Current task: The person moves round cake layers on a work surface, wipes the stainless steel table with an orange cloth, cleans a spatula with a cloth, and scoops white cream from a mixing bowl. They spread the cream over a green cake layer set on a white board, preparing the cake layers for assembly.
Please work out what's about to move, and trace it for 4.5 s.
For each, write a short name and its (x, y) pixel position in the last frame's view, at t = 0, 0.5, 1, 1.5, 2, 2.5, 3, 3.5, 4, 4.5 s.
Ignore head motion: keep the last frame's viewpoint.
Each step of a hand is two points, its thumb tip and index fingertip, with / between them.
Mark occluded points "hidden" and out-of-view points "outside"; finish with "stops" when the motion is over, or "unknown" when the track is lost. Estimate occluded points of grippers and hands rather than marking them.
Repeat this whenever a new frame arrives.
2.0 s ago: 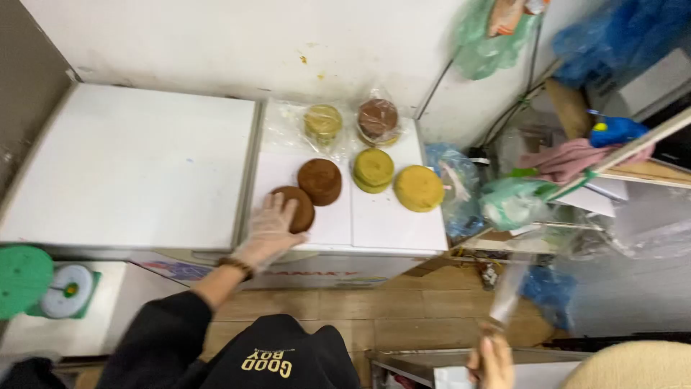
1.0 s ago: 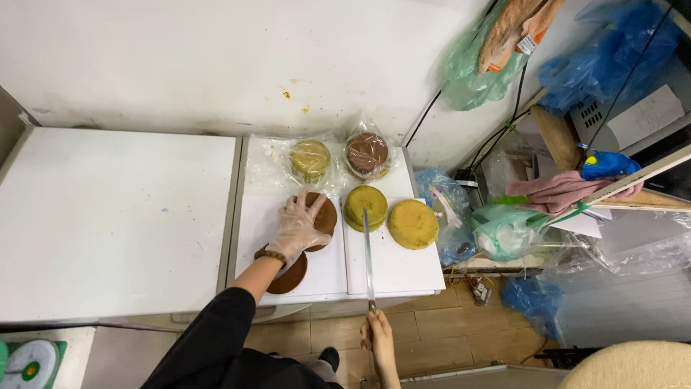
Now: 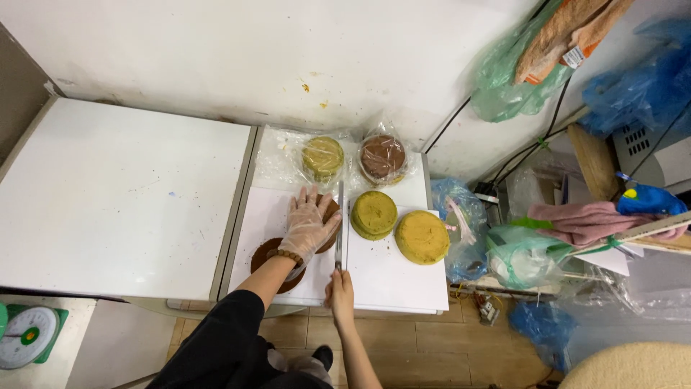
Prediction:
long knife with wooden handle: (339, 240) (323, 262) (317, 273) (314, 274) (284, 209) (281, 206) (390, 305) (403, 285) (387, 259) (385, 265)
round green cake layer: (374, 212) (374, 212) (374, 212) (374, 212) (374, 212) (374, 212) (374, 212) (374, 212) (369, 211) (374, 234)
left hand: (339, 214)/(329, 193) (340, 214)/(326, 188) (342, 212)/(326, 187) (339, 208)/(325, 184) (338, 235)/(329, 214) (293, 207)/(288, 214) (288, 170)/(288, 160) (263, 158)/(272, 131) (388, 202)/(369, 188) (387, 226)/(376, 209)
right hand: (338, 271)/(331, 278) (318, 284)/(314, 292) (316, 288)/(312, 296) (314, 299)/(310, 306) (293, 238)/(296, 235) (294, 248)/(303, 239) (393, 357)/(399, 353) (402, 319)/(392, 316) (389, 288)/(378, 284) (390, 298)/(380, 293)

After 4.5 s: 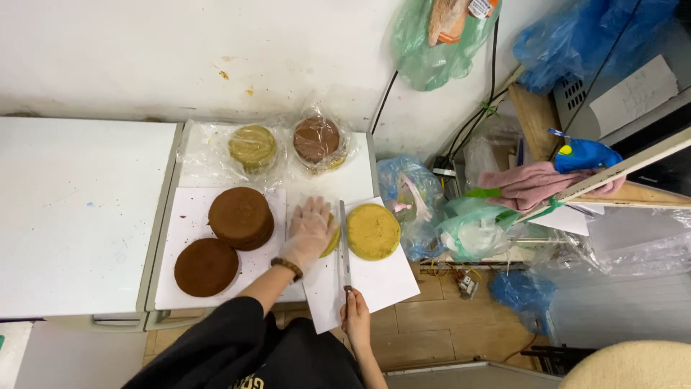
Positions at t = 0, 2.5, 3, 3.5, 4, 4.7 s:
long knife with wooden handle: (345, 259) hidden hidden (358, 333) (377, 326) (395, 276)
round green cake layer: (317, 232) (288, 228) (288, 228) (304, 206) (299, 178) (315, 265)
white square cake board: (356, 272) (350, 267) (341, 260) (344, 255) stops
left hand: (337, 221)/(326, 202) (358, 318)/(383, 318) (318, 306)/(358, 303) (318, 236)/(321, 193) (313, 168)/(307, 179) (315, 284)/(340, 264)

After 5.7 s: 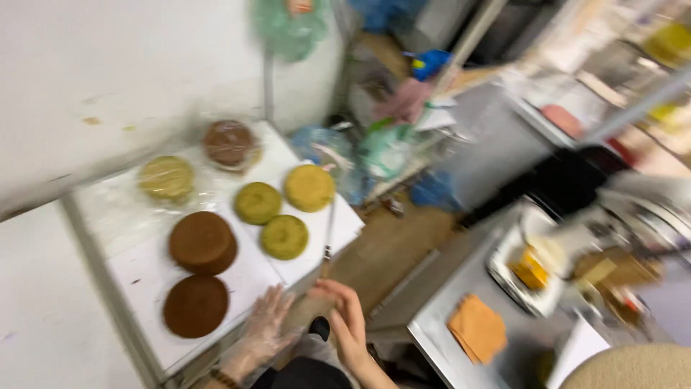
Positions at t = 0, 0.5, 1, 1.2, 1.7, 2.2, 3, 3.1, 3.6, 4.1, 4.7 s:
folded orange cloth: (477, 328) (477, 328) (477, 328) (477, 328) (456, 338) (485, 340) stops
left hand: (296, 335)/(291, 294) (324, 379)/(342, 335) outside/(420, 383) outside/(476, 370) (462, 371)/(466, 340) (484, 350)/(475, 342) outside outside outside outside outside

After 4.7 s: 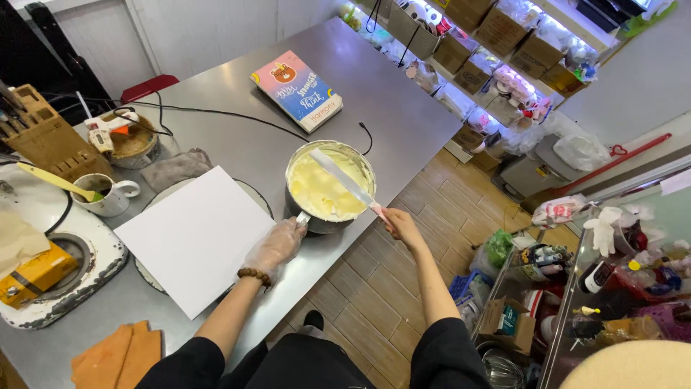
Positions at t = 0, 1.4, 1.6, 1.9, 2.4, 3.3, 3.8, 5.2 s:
pink-handled icing spatula: (354, 188) (345, 195) (355, 214) (393, 295) (458, 299) (58, 362) (51, 381) (27, 276)
steel mixing bowl of cream: (329, 186) (333, 186) (329, 184) (318, 177) (317, 190) stops
beige paper tissue: (18, 242) (18, 242) (18, 242) (18, 242) (18, 242) (18, 242) (5, 225) (110, 301)
left hand: (304, 228)/(300, 230) (311, 231)/(306, 231) (309, 230)/(303, 229) (299, 224)/(291, 227) (355, 289)/(354, 272) outside outside outside/(85, 373)
right hand: (385, 209)/(382, 219) (369, 236)/(374, 234) (378, 257)/(384, 254) (411, 341)/(413, 338) (415, 305)/(407, 296) (94, 271)/(78, 268) (29, 176)/(32, 182) (121, 304)/(110, 295)

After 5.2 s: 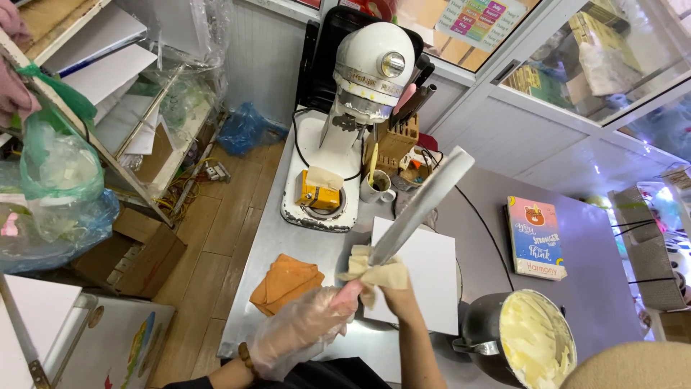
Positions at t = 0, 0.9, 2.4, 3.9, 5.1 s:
pink-handled icing spatula: (399, 232) (380, 217) (395, 231) (401, 226) (415, 238)
beige paper tissue: (377, 271) (376, 277) (399, 259) (393, 275) (395, 271)
left hand: (356, 310)/(362, 310) (362, 310)/(362, 307) (353, 330)/(355, 328) (354, 314)/(352, 308) (361, 313)/(362, 315)
right hand: (375, 278)/(372, 264) (371, 295)/(374, 278) (395, 268)/(411, 249) (387, 287)/(401, 275) (395, 272)/(393, 269)

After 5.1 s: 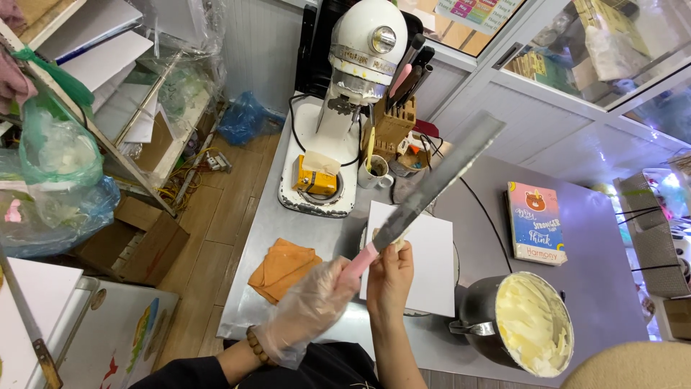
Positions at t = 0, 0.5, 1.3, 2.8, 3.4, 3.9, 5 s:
pink-handled icing spatula: (410, 211) (409, 205) (441, 237) (328, 193) (379, 239) (603, 341) (451, 326)
beige paper tissue: (391, 244) (383, 246) (377, 254) (310, 223) stops
left hand: (357, 285)/(358, 286) (350, 282)/(351, 257) (358, 264)/(354, 230) (298, 229)/(315, 272) (364, 285)/(384, 305) (376, 267)/(345, 246) (368, 284)/(334, 266)
right hand: (392, 247)/(390, 245) (378, 253)/(379, 244) (373, 264)/(380, 265) (340, 234)/(334, 222) (390, 285)/(378, 281) outside/(629, 375) (480, 379)/(470, 346)

